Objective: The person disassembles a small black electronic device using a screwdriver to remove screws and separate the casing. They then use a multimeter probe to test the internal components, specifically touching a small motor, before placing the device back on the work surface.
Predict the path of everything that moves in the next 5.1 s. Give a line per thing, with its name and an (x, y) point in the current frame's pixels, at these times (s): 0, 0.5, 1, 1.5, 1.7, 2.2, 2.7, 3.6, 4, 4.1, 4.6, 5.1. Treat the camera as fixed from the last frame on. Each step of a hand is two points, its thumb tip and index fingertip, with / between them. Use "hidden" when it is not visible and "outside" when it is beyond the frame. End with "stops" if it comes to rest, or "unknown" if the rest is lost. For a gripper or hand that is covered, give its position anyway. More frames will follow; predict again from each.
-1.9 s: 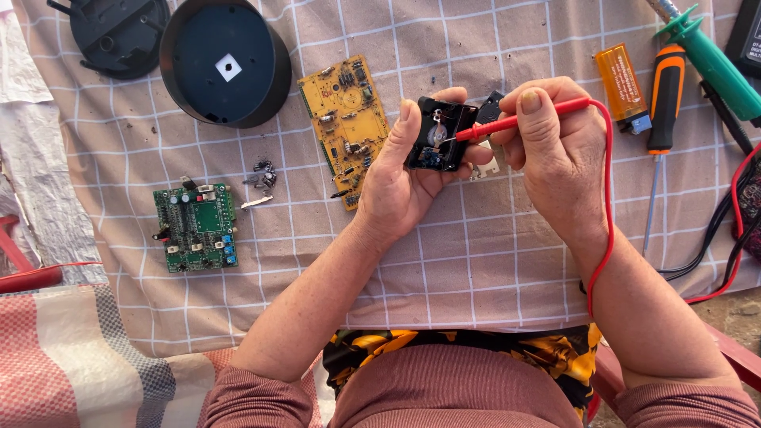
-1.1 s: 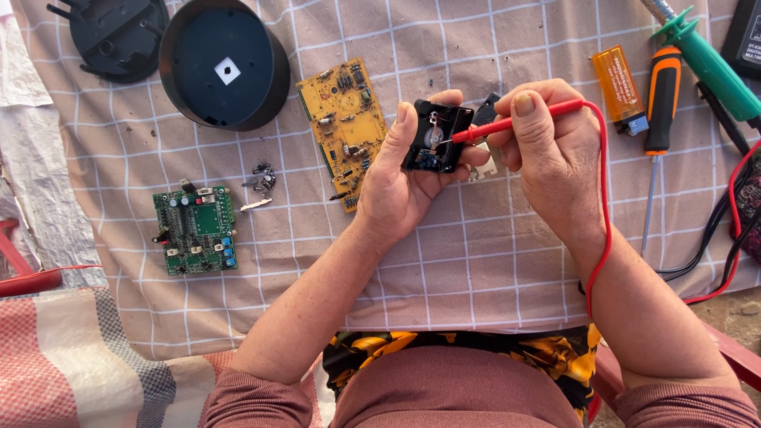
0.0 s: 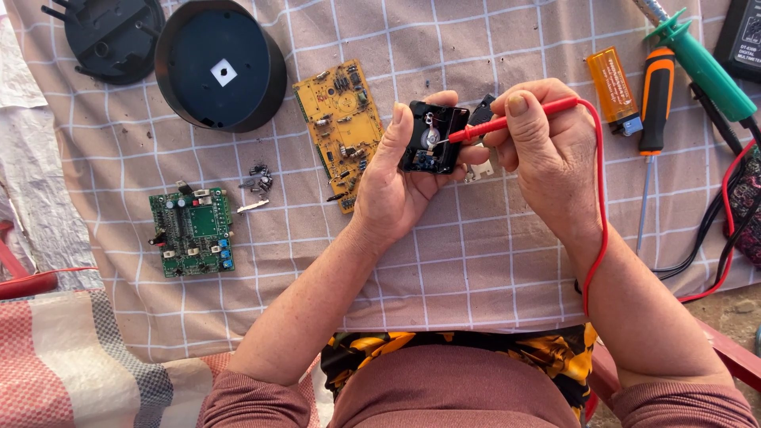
left hand: (401, 110)/(453, 100) (402, 110)/(454, 100) (403, 111)/(453, 100) (404, 111)/(453, 101) (404, 111)/(454, 100) (407, 111)/(455, 101) (409, 112)/(456, 101) (411, 113)/(455, 101) (412, 113)/(455, 103) (410, 113)/(455, 103) (418, 117)/(464, 110) (416, 118)/(467, 113)

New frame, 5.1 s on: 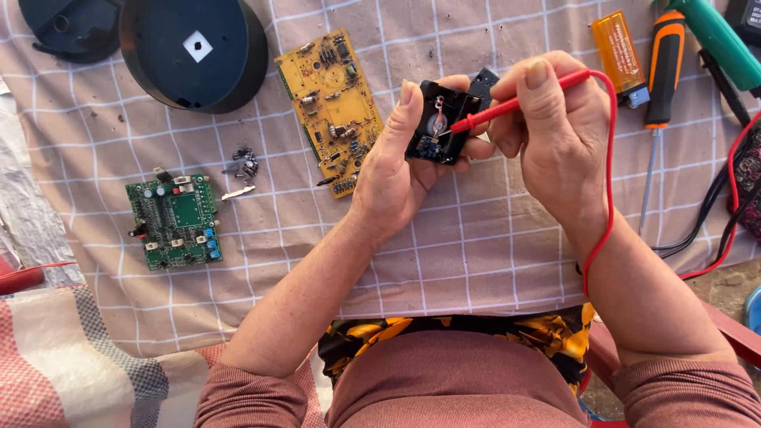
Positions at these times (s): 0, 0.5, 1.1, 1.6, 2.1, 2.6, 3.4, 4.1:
red multimeter probe: (516, 103) (538, 102) (523, 110) (525, 106) (531, 105) stops
right hand: (538, 66)/(502, 94) (565, 71)/(528, 94) (533, 86)/(513, 103) (537, 77)/(514, 100) (552, 77)/(526, 94) stops

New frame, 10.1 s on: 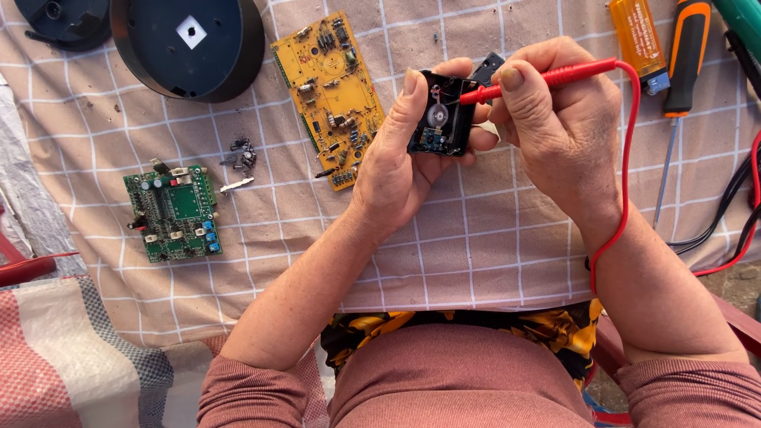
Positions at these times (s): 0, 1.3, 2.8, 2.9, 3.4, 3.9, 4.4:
red multimeter probe: (533, 82) (532, 83) (537, 81) (536, 81) (536, 80) (536, 80) (546, 74)
right hand: (510, 66)/(506, 79) (506, 69)/(505, 81) (512, 64)/(504, 83) (510, 66)/(503, 82) (511, 64)/(503, 80) (510, 63)/(506, 81) (536, 49)/(513, 80)

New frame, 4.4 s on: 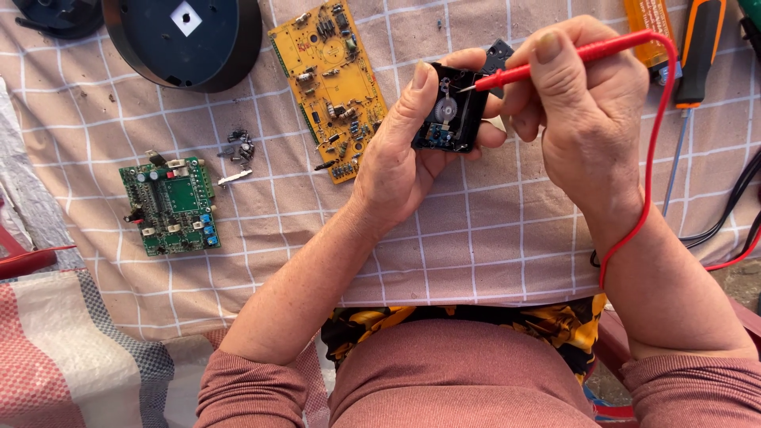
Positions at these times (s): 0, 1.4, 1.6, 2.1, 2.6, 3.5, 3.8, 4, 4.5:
red multimeter probe: (555, 62) (548, 76) (546, 77) (561, 78) (545, 84) (542, 87) (625, 11) outside outside
left hand: (426, 73)/(478, 60) (418, 71)/(475, 57) (420, 71)/(479, 60) (409, 68)/(470, 52) (411, 69)/(469, 50) (403, 64)/(469, 51) stops
right hand: (546, 35)/(520, 68) (524, 55)/(512, 75) (523, 58)/(513, 75) (548, 55)/(527, 75) (523, 64)/(514, 79) (550, 64)/(532, 72) outside outside (578, 123)/(604, 92)

